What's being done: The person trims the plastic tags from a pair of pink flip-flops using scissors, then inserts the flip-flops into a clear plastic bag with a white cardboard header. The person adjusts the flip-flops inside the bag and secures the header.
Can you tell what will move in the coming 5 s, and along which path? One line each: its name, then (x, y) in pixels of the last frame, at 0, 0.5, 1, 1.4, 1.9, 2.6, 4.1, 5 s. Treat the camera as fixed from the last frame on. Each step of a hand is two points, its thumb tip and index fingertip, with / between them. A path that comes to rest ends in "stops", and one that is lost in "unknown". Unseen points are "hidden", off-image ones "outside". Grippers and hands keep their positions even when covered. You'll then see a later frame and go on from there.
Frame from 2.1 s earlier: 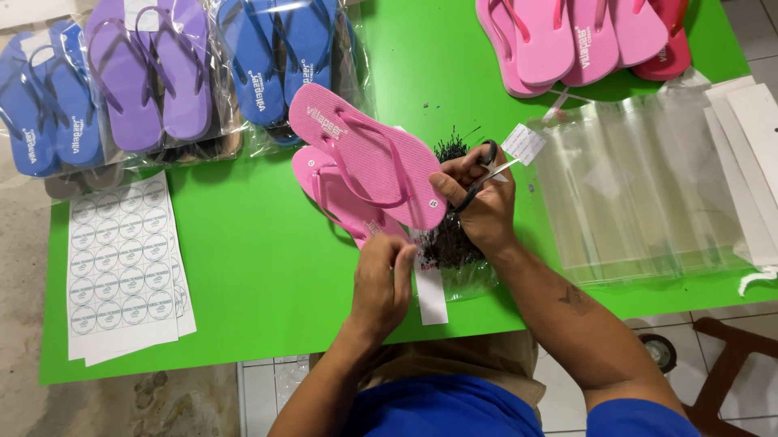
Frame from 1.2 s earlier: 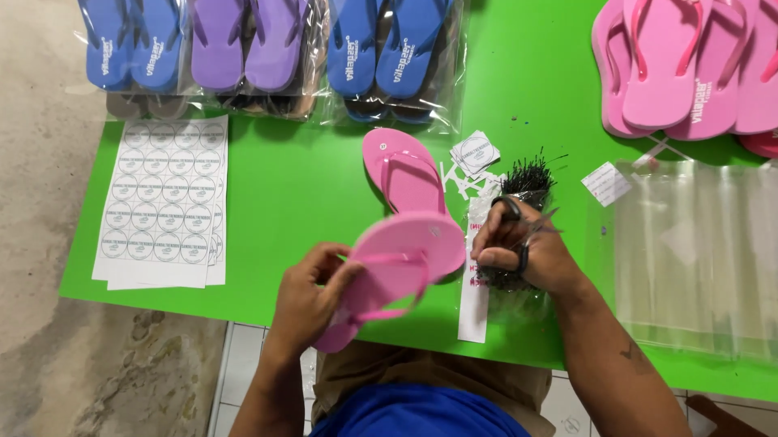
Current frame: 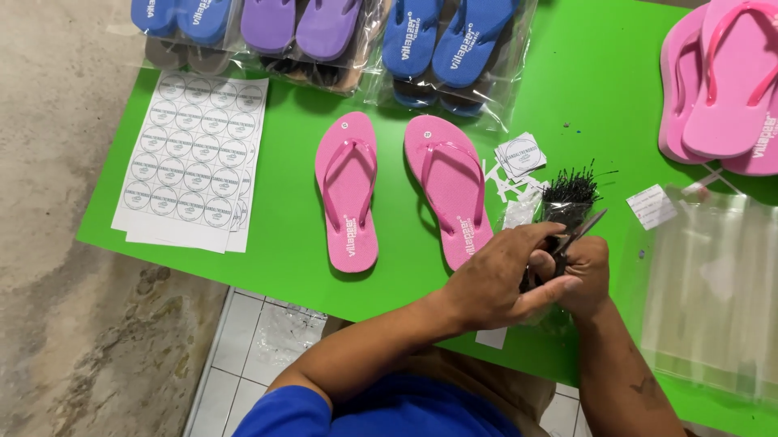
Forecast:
black-handled scissors: (564, 245) (541, 223) (714, 188) (680, 185) (628, 224) (613, 247) stops
thin black plastic loop fastener: hidden hidden hidden hidden hidden hidden (611, 170) (716, 151)
left hand: (573, 283)/(562, 222) (540, 258)/(528, 206) (423, 187)/(370, 158) (445, 191)/(396, 150) (416, 186)/(404, 151) (509, 240)/(514, 216) (581, 322)/(598, 256) (581, 323)/(593, 257)
right hand: (535, 258)/(537, 265) (516, 241)/(519, 237) (670, 198)/(644, 204) (653, 194)/(662, 216) (611, 233)/(627, 258) (626, 191)/(631, 196) (632, 153)/(613, 181) (728, 150)/(723, 154)

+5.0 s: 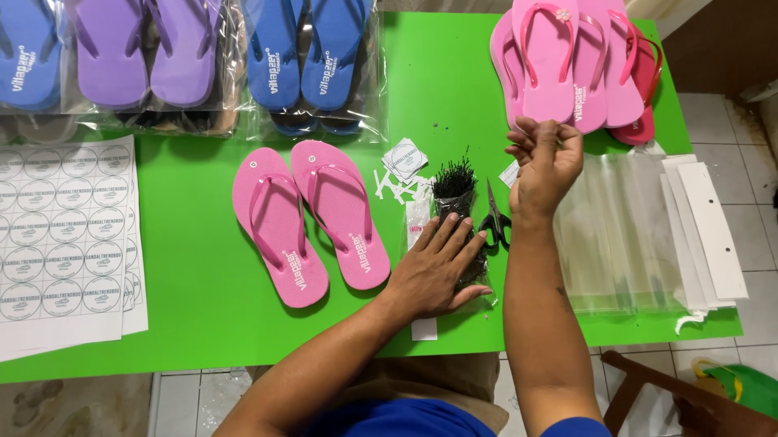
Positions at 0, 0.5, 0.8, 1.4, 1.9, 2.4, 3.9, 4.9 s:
pink flip-flop (left foot): (278, 226) (278, 226) (278, 226) (278, 226) (279, 227) (301, 228) stops
thin black plastic loop fastener: (545, 124) (503, 161) (467, 170) (435, 182) (423, 197) (395, 201) (333, 186) (341, 190)
left hand: (490, 293)/(485, 232) (458, 247)/(451, 211) (406, 209)/(413, 193) (397, 204)/(402, 194) (293, 201)/(287, 195) (326, 211)/(316, 194) (333, 179)/(319, 161) (334, 187)/(338, 182)
right hand: (552, 121)/(550, 125) (510, 157)/(506, 162) (473, 170)/(470, 175) (458, 176)/(457, 181) (438, 181)/(439, 185) (402, 189)/(404, 194) (345, 195)/(347, 194) (347, 194)/(345, 195)

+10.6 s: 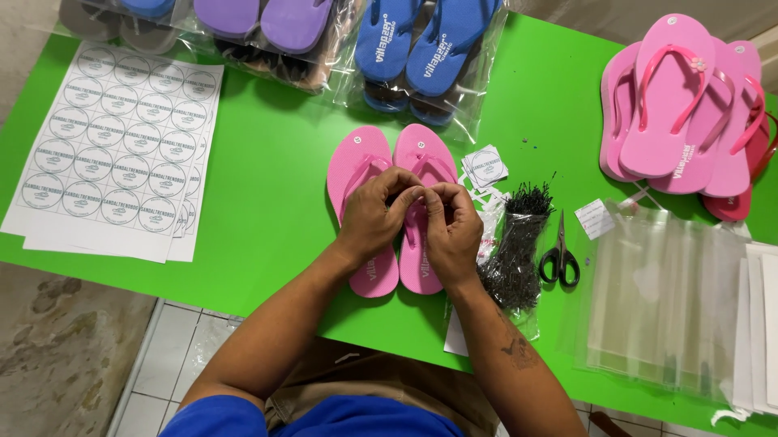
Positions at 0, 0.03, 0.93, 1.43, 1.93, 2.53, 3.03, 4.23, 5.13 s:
pink flip-flop (left foot): (363, 210) (363, 210) (363, 210) (358, 205) (367, 165) (362, 57) stops
pink flip-flop (right foot): (424, 209) (424, 209) (424, 209) (424, 211) (434, 182) (429, 66) stops
left hand: (421, 189)/(421, 186) (422, 190)/(421, 186) (411, 179)/(411, 169) (427, 209)/(396, 165) (410, 171)/(404, 143) (403, 55)/(407, 21) (422, 206)/(421, 171) (423, 207)/(431, 178) (703, 325)/(627, 300)
right hand: (429, 191)/(425, 193) (429, 190)/(425, 193) (431, 192)/(431, 189) (516, 301)/(518, 291) (499, 319)/(502, 311) (502, 314)/(505, 306) (517, 316)/(521, 309) (598, 309)/(619, 320) (627, 323)/(633, 348)

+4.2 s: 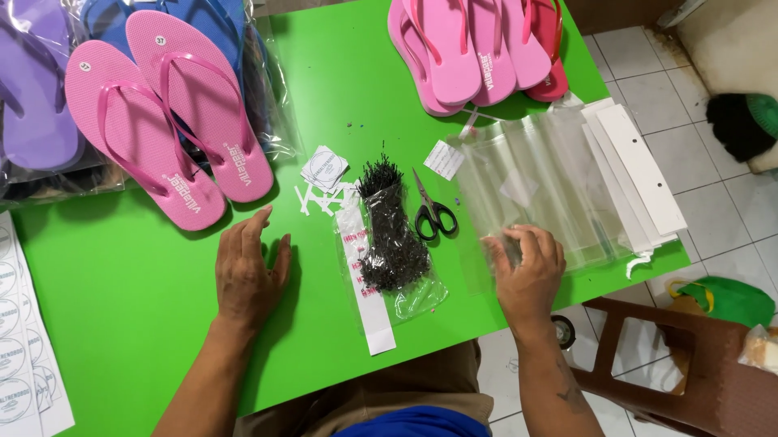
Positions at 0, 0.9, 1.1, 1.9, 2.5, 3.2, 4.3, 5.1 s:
clear plastic bag with white header: (563, 194) (563, 195) (565, 193) (557, 210) (433, 212) (180, 300) (192, 335) (184, 336)
left hand: (282, 237)/(267, 210) (540, 218)/(491, 223) (534, 211)/(493, 239) (538, 224)/(527, 241) (284, 283)/(296, 279) outside (242, 258)/(204, 241) (189, 299)/(187, 242)
right hand: (485, 239)/(508, 238) (509, 240)/(525, 258) (541, 239)/(533, 247) (600, 268)/(538, 244) (550, 235)/(550, 232) (306, 302)/(317, 310) (260, 290)/(263, 286) (264, 267)/(236, 224)

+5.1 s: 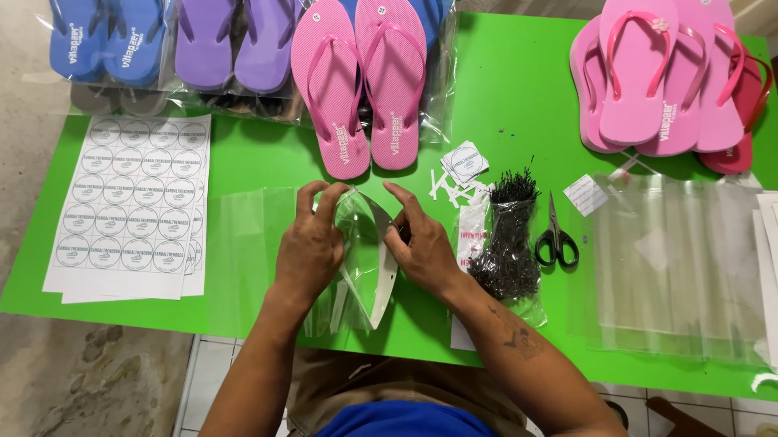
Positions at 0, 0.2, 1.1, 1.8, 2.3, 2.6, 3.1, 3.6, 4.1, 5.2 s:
pink flip-flop (left foot): (329, 87) (329, 87) (329, 87) (329, 87) (329, 87) (329, 87) (329, 87) (329, 87) (336, 87) (390, 82)
pink flip-flop (right foot): (393, 78) (393, 78) (393, 78) (393, 78) (393, 78) (393, 78) (393, 78) (393, 78) (393, 72) (474, 97)
left hand: (327, 232)/(348, 184) (332, 233)/(345, 194) (376, 254)/(400, 221) (396, 275)/(387, 232) (396, 248)/(381, 207) (404, 232)/(370, 200) (382, 195)/(345, 168) (340, 142)/(296, 136) (348, 147)/(326, 151) (426, 181)/(406, 168)
right hand: (395, 229)/(389, 184) (396, 231)/(387, 188) (400, 211)/(402, 194) (402, 210)/(401, 209) (399, 209)/(400, 192) (404, 211)/(405, 194) (421, 204)/(420, 183) (420, 196)/(426, 175) (407, 146)/(428, 130) (463, 181)/(455, 182)

